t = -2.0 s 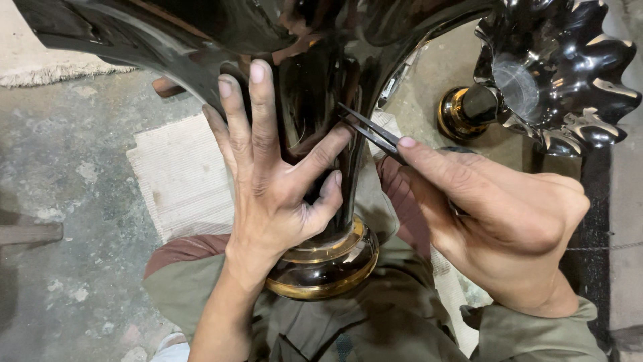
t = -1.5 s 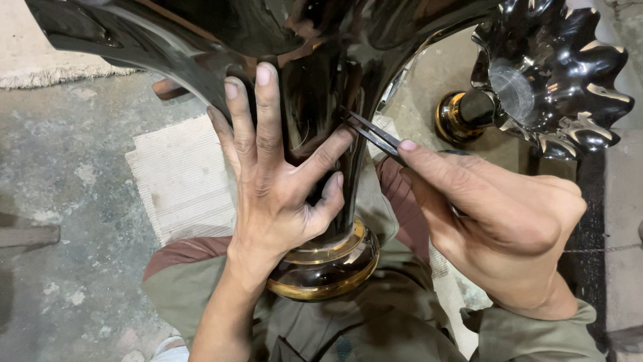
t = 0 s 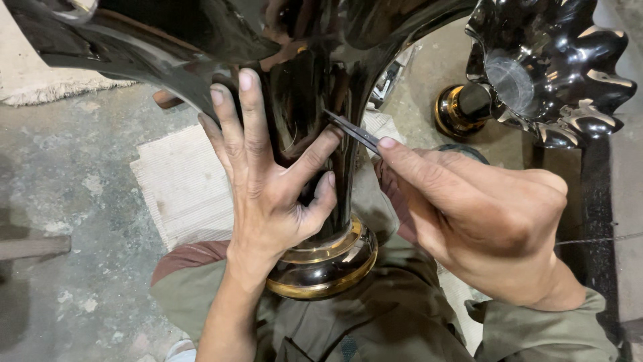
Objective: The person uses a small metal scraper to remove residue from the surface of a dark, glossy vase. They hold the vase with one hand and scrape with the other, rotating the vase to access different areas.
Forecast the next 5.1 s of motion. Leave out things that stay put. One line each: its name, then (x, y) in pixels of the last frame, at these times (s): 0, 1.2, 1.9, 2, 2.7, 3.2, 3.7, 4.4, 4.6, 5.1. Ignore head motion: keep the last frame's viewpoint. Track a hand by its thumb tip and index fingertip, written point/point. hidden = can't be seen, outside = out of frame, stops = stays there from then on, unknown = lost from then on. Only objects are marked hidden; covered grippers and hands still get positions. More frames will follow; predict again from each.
glossy black flared vase with gold-banded foot: (301, 114) (301, 117) (288, 127) (282, 130) (273, 137) (287, 115) (295, 117) (293, 118) (292, 119) (283, 132)
two-pronged dark metal scraper: (367, 139) (368, 140) (349, 166) (341, 171) (300, 172) (347, 144) (349, 139) (345, 142) (335, 147) (345, 168)
left hand: (330, 178)/(336, 139) (330, 179)/(335, 138) (334, 175)/(339, 138) (331, 180)/(333, 144) (319, 180)/(325, 155) (322, 174)/(338, 129) (324, 175)/(337, 135) (325, 175)/(338, 132) (324, 177)/(338, 133) (322, 181)/(328, 154)
right hand: (395, 173)/(387, 140) (390, 169)/(387, 141) (379, 210)/(337, 159) (361, 201)/(327, 159) (354, 193)/(312, 179) (382, 167)/(359, 132) (386, 165)/(361, 133) (379, 166)/(355, 138) (373, 174)/(343, 145) (367, 206)/(332, 159)

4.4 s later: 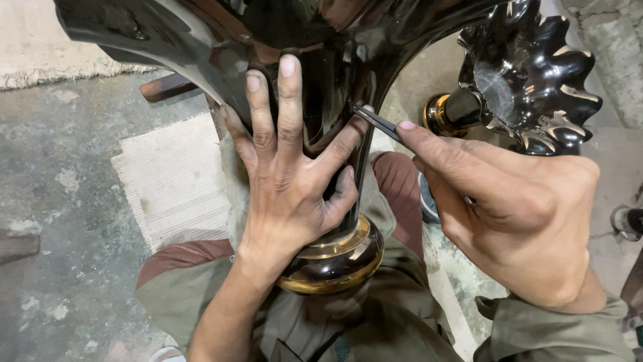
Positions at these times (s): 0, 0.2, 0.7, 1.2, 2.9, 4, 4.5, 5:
glossy black flared vase with gold-banded foot: (320, 109) (320, 110) (312, 122) (309, 130) (299, 115) hidden hidden (302, 116)
two-pronged dark metal scraper: (392, 131) (382, 135) (390, 156) (347, 152) (412, 152) (318, 155) (400, 151) (391, 145)
left hand: (348, 168)/(366, 125) (346, 170)/(367, 125) (347, 173)/(359, 146) (353, 175)/(362, 152) (376, 122)/(379, 124) unknown
right hand: (422, 156)/(407, 126) (417, 163)/(395, 132) (409, 195)/(376, 148) (376, 206)/(363, 152) (418, 174)/(432, 100) (369, 192)/(345, 164) (413, 181)/(367, 133) (411, 171)/(380, 115)

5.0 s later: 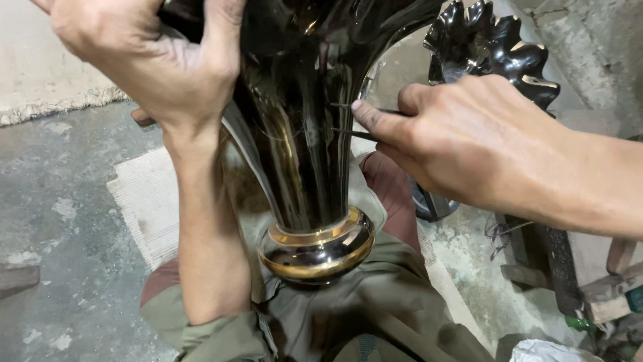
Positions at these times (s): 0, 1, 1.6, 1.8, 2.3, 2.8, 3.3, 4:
glossy black flared vase with gold-banded foot: (299, 106) (311, 108) (328, 95) (335, 89) (340, 105) (315, 99) (327, 92) (326, 95)
two-pronged dark metal scraper: (377, 126) hidden (472, 41) (448, 6) (333, 3) (473, 40) (441, 109) (421, 104)
left hand: outside/(198, 11) outside/(180, 5) (305, 165)/(230, 117) (315, 163)/(254, 104) (288, 147)/(295, 108) (297, 153)/(250, 98) (353, 149)/(367, 117) (354, 145)/(366, 103)
right hand: (396, 145)/(364, 102) (428, 104)/(430, 99) (437, 62)/outside (428, 3)/(461, 9) (364, 9)/outside (455, 52)/outside (436, 122)/(448, 85) (426, 124)/(429, 86)

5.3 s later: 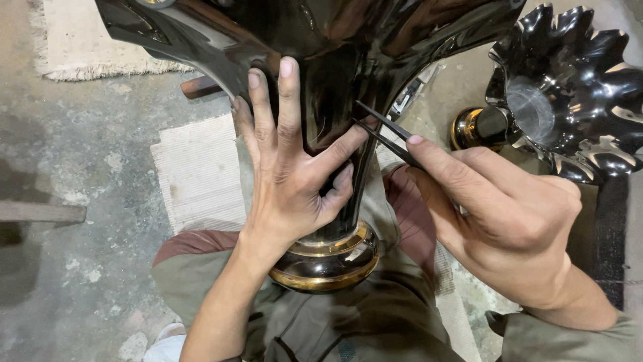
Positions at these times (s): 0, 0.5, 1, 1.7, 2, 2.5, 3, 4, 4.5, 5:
glossy black flared vase with gold-banded foot: (325, 111) (324, 111) (322, 112) (322, 112) (323, 112) (324, 113) (320, 118) (297, 138) (295, 137) (298, 110)
two-pronged dark metal scraper: (404, 146) (401, 147) (399, 147) (399, 147) (400, 147) (397, 144) (357, 151) (383, 161) (354, 141) (416, 155)
left hand: (343, 169)/(365, 130) (344, 169)/(361, 132) (342, 168)/(361, 132) (344, 170)/(362, 132) (345, 169)/(363, 131) (344, 168)/(362, 131) (345, 172)/(366, 127) (277, 147)/(262, 122) (303, 126)/(264, 65) (348, 124)/(360, 120)
right hand: (409, 173)/(415, 140) (410, 173)/(411, 139) (414, 175)/(409, 139) (417, 170)/(410, 140) (417, 170)/(410, 140) (414, 168)/(409, 139) (400, 194)/(382, 154) (411, 187)/(375, 138) (382, 154)/(395, 131) (357, 187)/(348, 95)

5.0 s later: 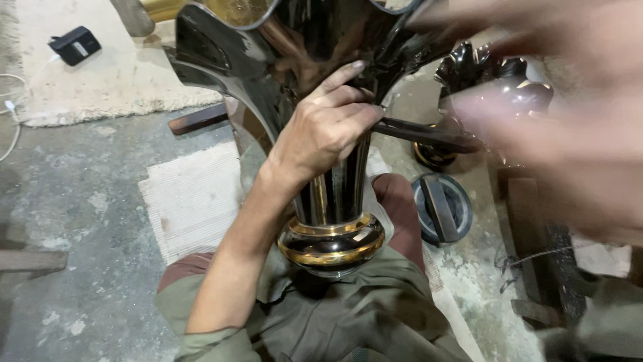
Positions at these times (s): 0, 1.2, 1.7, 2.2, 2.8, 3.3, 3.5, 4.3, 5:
glossy black flared vase with gold-banded foot: (323, 109) hidden hidden (326, 113) (332, 115) (331, 119) (352, 116) (367, 115) (335, 113)
two-pronged dark metal scraper: (417, 132) (339, 124) (385, 130) (387, 134) (365, 117) (368, 97) (370, 86) (380, 25) (193, 76)
right hand: (401, 127)/(394, 66) (389, 161)/(356, 121) (414, 145)/(388, 117) (404, 148)/(380, 117) (422, 112)/(405, 103) (419, 122)/(431, 117) (425, 120)/(407, 115) (393, 21)/outside (240, 71)/(238, 49)

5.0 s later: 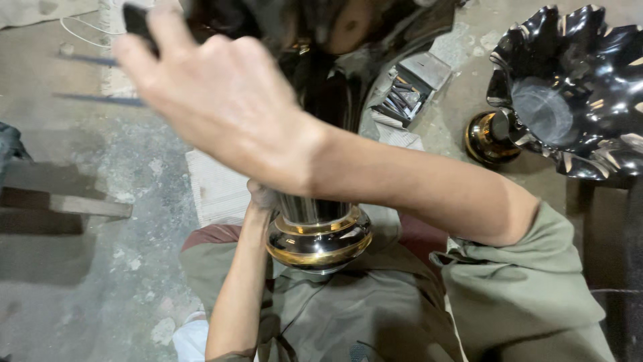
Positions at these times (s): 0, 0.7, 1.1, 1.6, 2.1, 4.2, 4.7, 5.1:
two-pronged dark metal scraper: (116, 80) (411, 124) (385, 127) (373, 121) (372, 120) (306, 124) (354, 124) (350, 131)
left hand: (268, 148)/(295, 118) (326, 159)/(287, 124) (334, 159)/(350, 120) (336, 157)/(350, 114) (336, 157)/(352, 112) unknown
right hand: (172, 71)/(164, 50) (397, 152)/(407, 86) (399, 152)/(400, 123) (390, 145)/(381, 113) (390, 147)/(380, 114) (359, 165)/(321, 110) (394, 144)/(344, 116) (392, 158)/(358, 110)

